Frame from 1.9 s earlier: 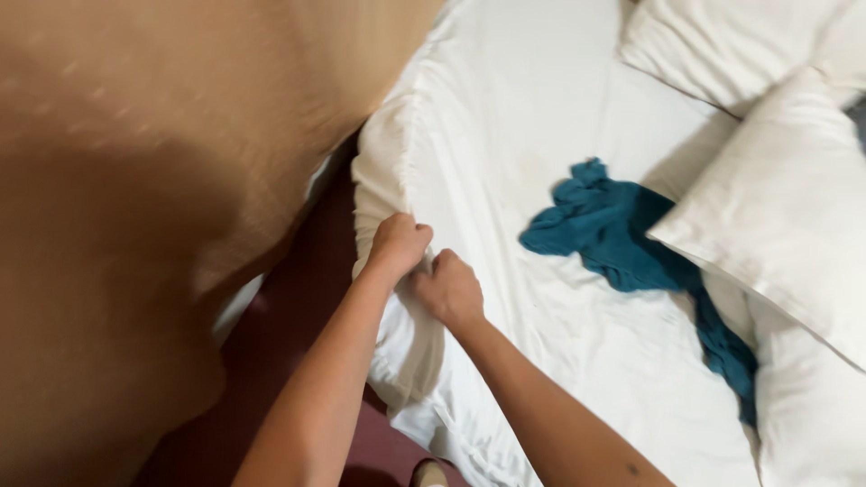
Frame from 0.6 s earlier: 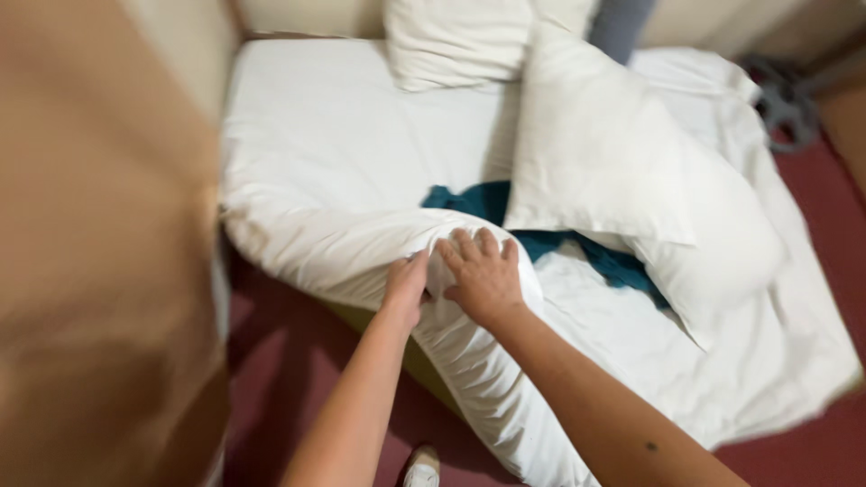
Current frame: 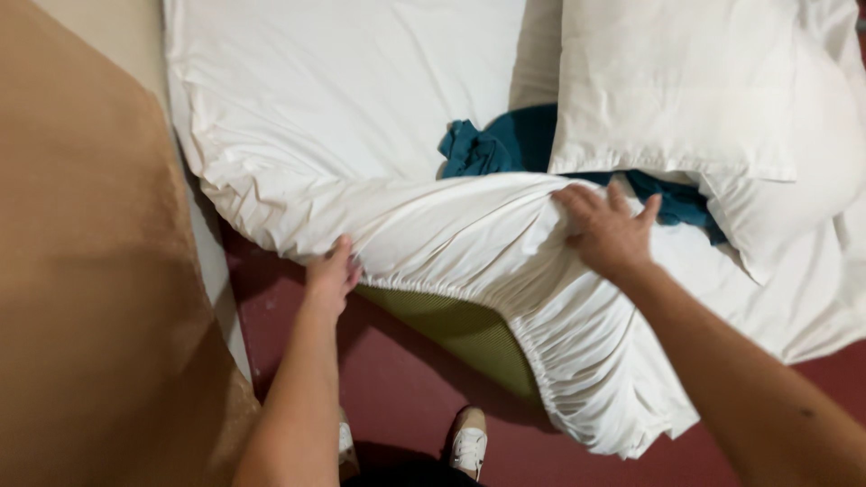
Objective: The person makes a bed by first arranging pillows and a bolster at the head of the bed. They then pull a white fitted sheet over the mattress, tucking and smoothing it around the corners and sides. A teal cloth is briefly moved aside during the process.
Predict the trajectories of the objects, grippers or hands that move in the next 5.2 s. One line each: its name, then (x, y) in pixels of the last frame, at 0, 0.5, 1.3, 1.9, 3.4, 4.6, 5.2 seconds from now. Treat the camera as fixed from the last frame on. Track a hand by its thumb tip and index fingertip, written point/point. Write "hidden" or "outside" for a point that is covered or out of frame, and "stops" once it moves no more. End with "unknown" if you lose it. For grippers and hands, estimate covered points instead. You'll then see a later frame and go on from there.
white fitted sheet: (467, 223) (478, 154) (431, 163) (424, 180) (450, 196) (513, 235) (494, 283)
olive green mattress: (460, 331) (490, 294) (496, 275) (495, 288) (481, 315) (461, 332) (472, 402)
left hand: (348, 243)/(350, 252) (472, 171)/(470, 176) (407, 191)/(398, 179) (402, 225)/(403, 228) (427, 290)/(412, 297) (551, 302)/(482, 249) (478, 306)/(439, 295)
right hand: (573, 245)/(558, 198) (561, 215)/(587, 156) (528, 189)/(537, 151) (523, 198)/(530, 159) (491, 247)/(481, 226) (581, 313)/(593, 219) (557, 364)/(568, 255)

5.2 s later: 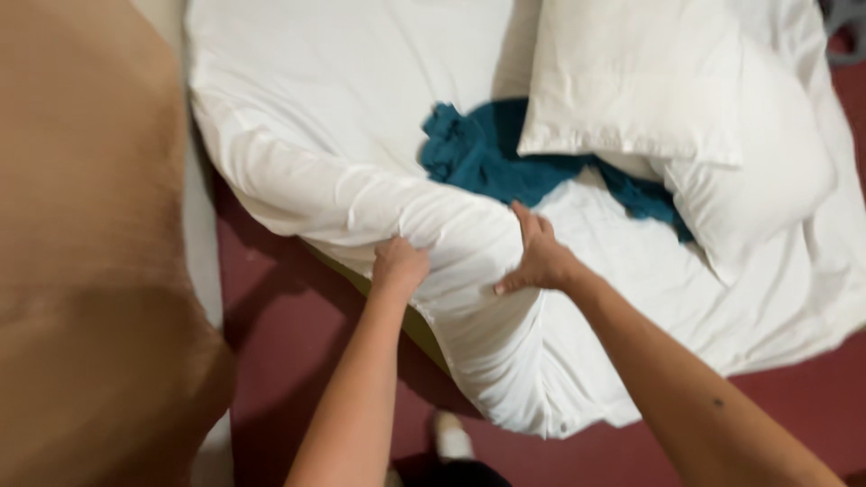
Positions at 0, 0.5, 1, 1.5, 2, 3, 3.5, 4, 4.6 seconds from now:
white fitted sheet: (453, 230) (424, 256) (396, 278) (390, 285) (377, 273) (392, 287) (395, 295) (409, 276) (407, 296)
left hand: (433, 243)/(399, 233) (334, 335)/(298, 324) (313, 467)/(307, 463) (282, 439)/(268, 443) (258, 422)/(256, 427) (315, 453)/(304, 432) (303, 446)/(308, 442) (257, 410)/(250, 409) (307, 426)/(290, 419)
right hand: (498, 296)/(518, 199) (447, 375)/(405, 306) (424, 395)/(398, 370) (352, 408)/(339, 396) (320, 403)/(301, 382) (368, 436)/(372, 411) (369, 448)/(375, 440) (406, 377)/(408, 376) (376, 410)/(380, 391)

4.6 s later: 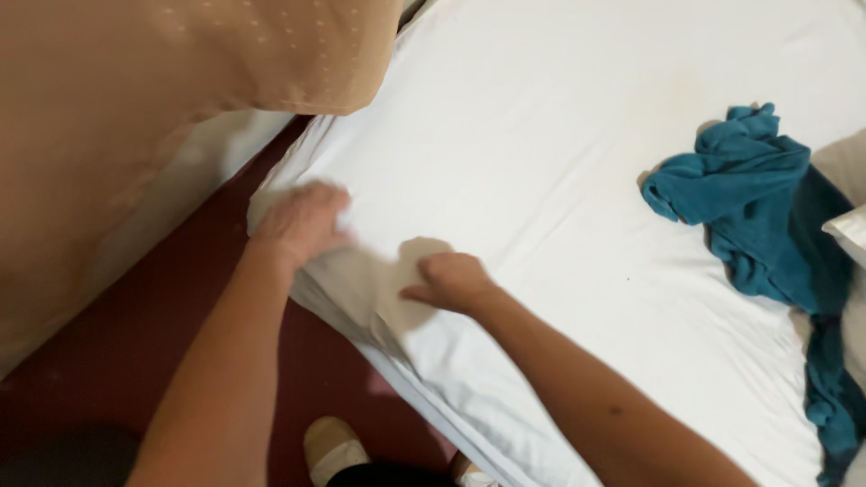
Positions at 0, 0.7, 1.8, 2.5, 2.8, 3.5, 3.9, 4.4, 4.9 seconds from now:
white fitted sheet: (568, 230) (567, 227) (773, 103) (773, 103) (773, 103) (773, 103) (773, 103) (773, 103) outside
left hand: (345, 229)/(337, 203) (338, 249)/(338, 242) (609, 159)/(594, 173) (616, 104)/(587, 114) outside outside outside outside outside
right hand: (417, 296)/(435, 285) (390, 330)/(401, 326) (837, 352)/(810, 332) (839, 256)/(811, 233) outside outside outside outside outside

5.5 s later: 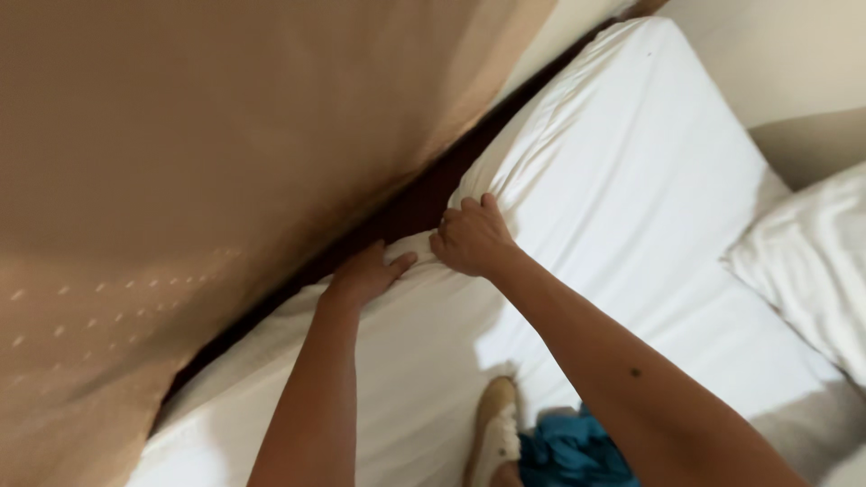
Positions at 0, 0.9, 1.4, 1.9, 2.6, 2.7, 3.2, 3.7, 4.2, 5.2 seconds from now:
white fitted sheet: (568, 284) (584, 279) (578, 278) (585, 275) (569, 286) (567, 286) (569, 310) stops
left hand: (419, 247)/(389, 237) (438, 281)/(421, 301) (427, 288)/(411, 300) (479, 333)/(438, 289) (434, 303)/(384, 268) (423, 288)/(369, 253) (371, 287)/(339, 252) (363, 321)/(348, 279) (356, 375)/(365, 318) outside
right hand: (435, 235)/(454, 241) (454, 228)/(448, 232) (441, 262)/(462, 255) (445, 250)/(451, 238) (413, 248)/(423, 233) (407, 253)/(416, 218) (408, 293)/(400, 235) (440, 334)/(434, 291) (376, 415)/(373, 334) outside

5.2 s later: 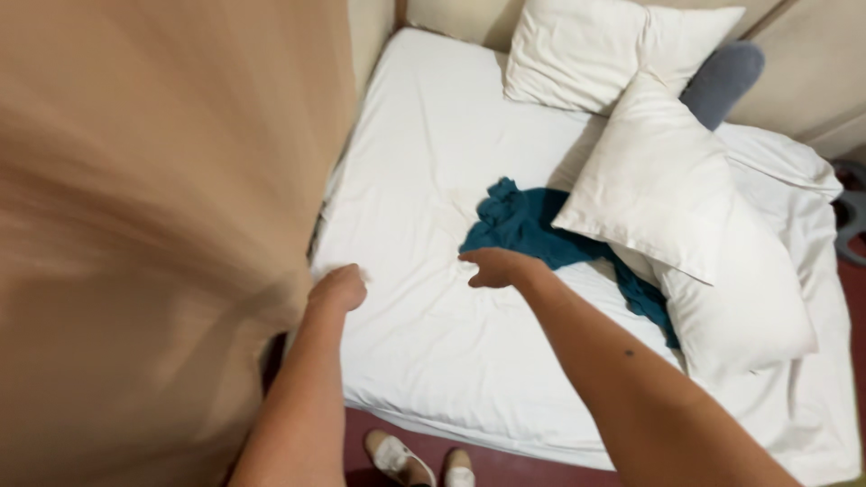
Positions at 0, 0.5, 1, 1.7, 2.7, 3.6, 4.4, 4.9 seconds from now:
white fitted sheet: (487, 291) (487, 291) (427, 285) (410, 284) (402, 298) (384, 322) (420, 298) (440, 283)
left hand: (353, 282)/(358, 276) (330, 338)/(334, 339) (302, 340)/(294, 335) (293, 350)/(294, 347) (290, 358)/(293, 365) (328, 338)/(332, 333) (378, 322)/(384, 321) (431, 331)/(428, 322)
right hand: (473, 284)/(461, 256) (442, 336)/(437, 324) (357, 341)/(351, 322) (332, 375)/(329, 345) (348, 337)/(337, 321) (353, 343)/(356, 341) (417, 319)/(420, 318) (470, 333)/(465, 322)

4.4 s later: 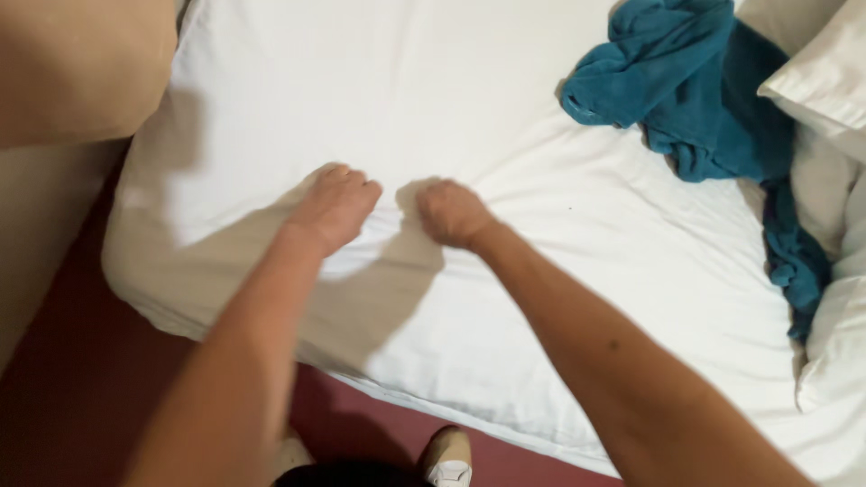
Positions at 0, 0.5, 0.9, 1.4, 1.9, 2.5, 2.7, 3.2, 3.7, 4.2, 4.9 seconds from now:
white fitted sheet: (514, 176) (605, 147) (766, 106) (729, 196) outside stops
teal cloth: (697, 88) (697, 88) (697, 88) (697, 88) (697, 88) (716, 137) (709, 147) (831, 190) outside outside (724, 265)
left hand: (353, 203)/(366, 204) (454, 244)/(452, 227) (481, 227)/(466, 223) (598, 351)/(600, 320) (598, 157)/(601, 149) (570, 276)/(573, 285) (564, 200)/(549, 155) (585, 258)/(598, 271) (676, 275)/(707, 156) (854, 152)/(843, 145) (611, 392)/(612, 391)
right hand: (426, 214)/(431, 213) (516, 261)/(511, 241) (529, 289)/(530, 285) (633, 368)/(629, 362) (582, 294)/(628, 254) (587, 232)/(585, 228) (533, 296)/(521, 289) (697, 307)/(732, 245) (763, 222)/(746, 213) (801, 247)/outside (695, 392)/(684, 374)

